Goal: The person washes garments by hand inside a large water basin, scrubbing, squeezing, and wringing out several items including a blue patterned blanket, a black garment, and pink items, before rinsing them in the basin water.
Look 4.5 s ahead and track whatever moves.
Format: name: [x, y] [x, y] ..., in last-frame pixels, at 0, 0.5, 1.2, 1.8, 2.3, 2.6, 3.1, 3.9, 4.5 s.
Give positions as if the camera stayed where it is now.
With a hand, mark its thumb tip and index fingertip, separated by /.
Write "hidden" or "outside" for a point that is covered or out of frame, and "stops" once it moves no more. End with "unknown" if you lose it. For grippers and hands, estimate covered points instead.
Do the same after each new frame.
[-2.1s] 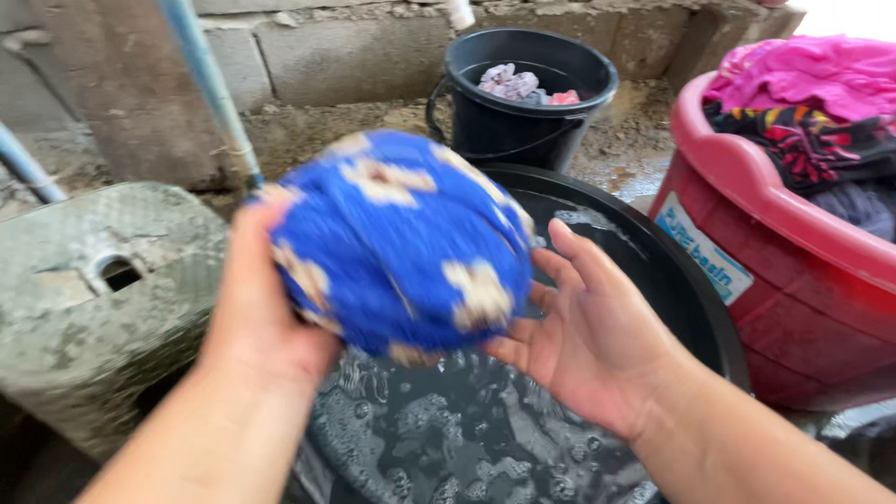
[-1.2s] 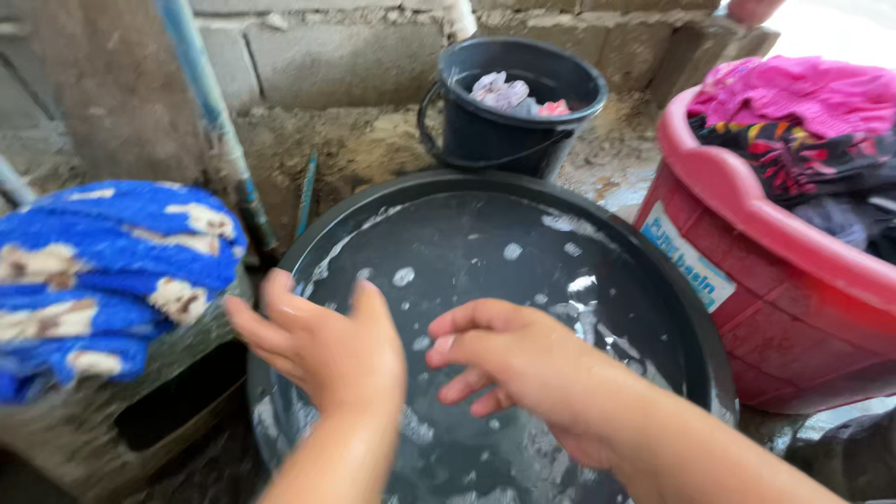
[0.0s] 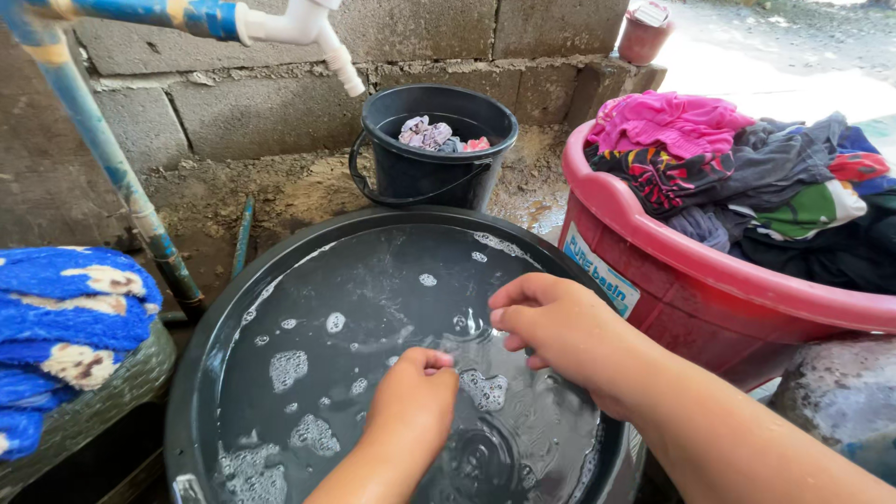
bright pink garment: [666, 123] [666, 123] [574, 161] [363, 351] [396, 451] [447, 387] [393, 411] [465, 417] [426, 484]
black garment with colorful leaf print: [658, 175] [658, 175] [544, 256] [415, 455] [485, 487] [508, 468] [521, 344] stops
left hand: [451, 370]/[444, 366] [475, 351]/[473, 348] [412, 280]/[411, 298] [387, 438]/[345, 393] [453, 493]/[458, 478] [390, 357]/[405, 356] [392, 488]/[376, 496] [442, 318]/[470, 297] [353, 484]/[357, 453]
right hand: [490, 316]/[490, 317] [656, 196]/[668, 183] [557, 260]/[545, 235] [437, 497]/[396, 422] outside/[502, 489] [551, 435]/[542, 381] outside/[445, 457] [475, 436]/[504, 416] outside/[472, 471]

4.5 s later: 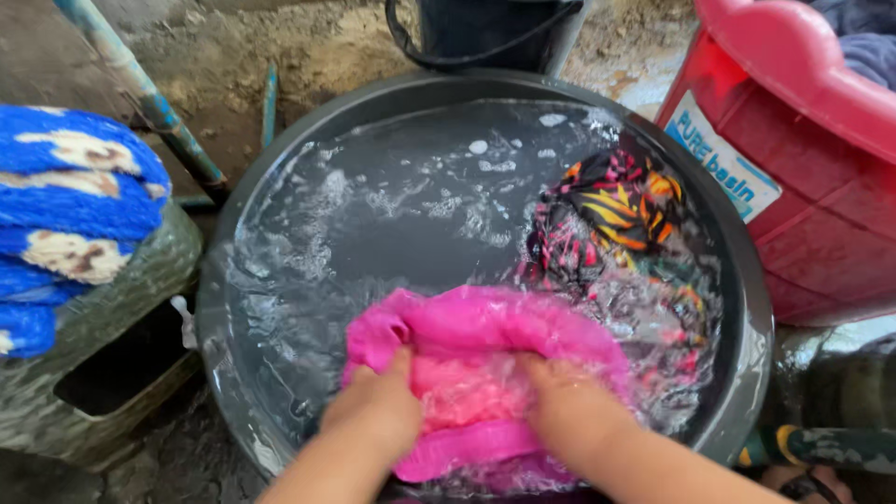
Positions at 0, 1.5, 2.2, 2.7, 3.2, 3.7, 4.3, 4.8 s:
bright pink garment: [476, 385] [440, 354] [485, 292] [531, 363] [504, 206] [494, 237] [492, 270] [373, 443]
left hand: [400, 379]/[403, 347] [405, 401]/[408, 398] [477, 349]/[470, 288] [497, 475]/[481, 370] [427, 247]/[400, 214] [375, 171]/[435, 125] [470, 217]/[563, 270] [451, 307]/[471, 356]
right hand: [535, 413]/[521, 370] [526, 396]/[509, 397] [496, 377]/[499, 342] [481, 385]/[481, 364] [638, 85]/[577, 85] [568, 162]/[502, 174] [445, 159]/[435, 158] [360, 451]/[369, 438]

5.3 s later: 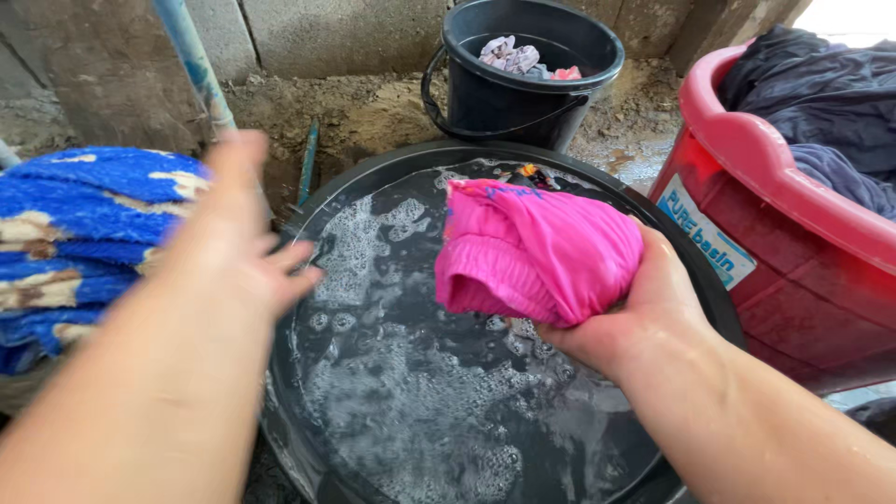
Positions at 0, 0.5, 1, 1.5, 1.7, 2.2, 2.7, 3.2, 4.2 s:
blue teddy-bear patterned blanket: [87, 238] [130, 212] [280, 199] [654, 76] [546, 188] [531, 108] [531, 108] [531, 108] [543, 141]
bright pink garment: [539, 255] [530, 304] [531, 317] [650, 314] [696, 100] [553, 278] [165, 181] [319, 195] [319, 195]
left hand: [250, 153]/[243, 206] [81, 300]/[124, 291] [242, 203]/[292, 186] [573, 20]/[623, 31] outside [529, 230]/[549, 264] [226, 216]/[210, 218] [447, 251]/[423, 226] [509, 139]/[472, 129]
right hand: [603, 208]/[574, 208] [603, 235]/[569, 245] [583, 251]/[540, 255] [715, 163]/[681, 157] [827, 14]/[744, 24] [603, 201]/[558, 225] [505, 242]/[480, 260] [510, 238]/[506, 244] [607, 199]/[590, 196]

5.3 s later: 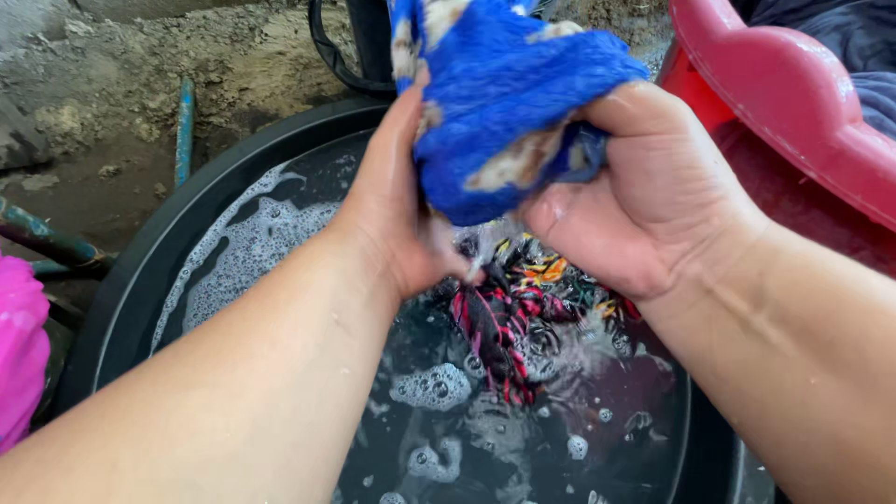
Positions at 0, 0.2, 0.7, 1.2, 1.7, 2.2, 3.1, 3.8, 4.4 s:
blue teddy-bear patterned blanket: [504, 105] [519, 144] [464, 56] [490, 107] [498, 7] outside outside stops
bright pink garment: [17, 350] [17, 350] [17, 350] [17, 350] [17, 350] [17, 350] [17, 350] outside hidden
black garment with colorful leaf print: [518, 315] [518, 315] [518, 315] [518, 315] [518, 315] [518, 315] outside outside outside
left hand: [443, 98]/[477, 133] [527, 81]/[560, 113] [464, 59]/[462, 124] [486, 94]/[503, 123] outside [465, 349]/[445, 306] [286, 417]/[303, 408] [69, 295]/outside unknown
right hand: [556, 86]/[507, 72] [580, 175]/[549, 148] [506, 81]/[496, 90] [517, 104]/[499, 105] unknown

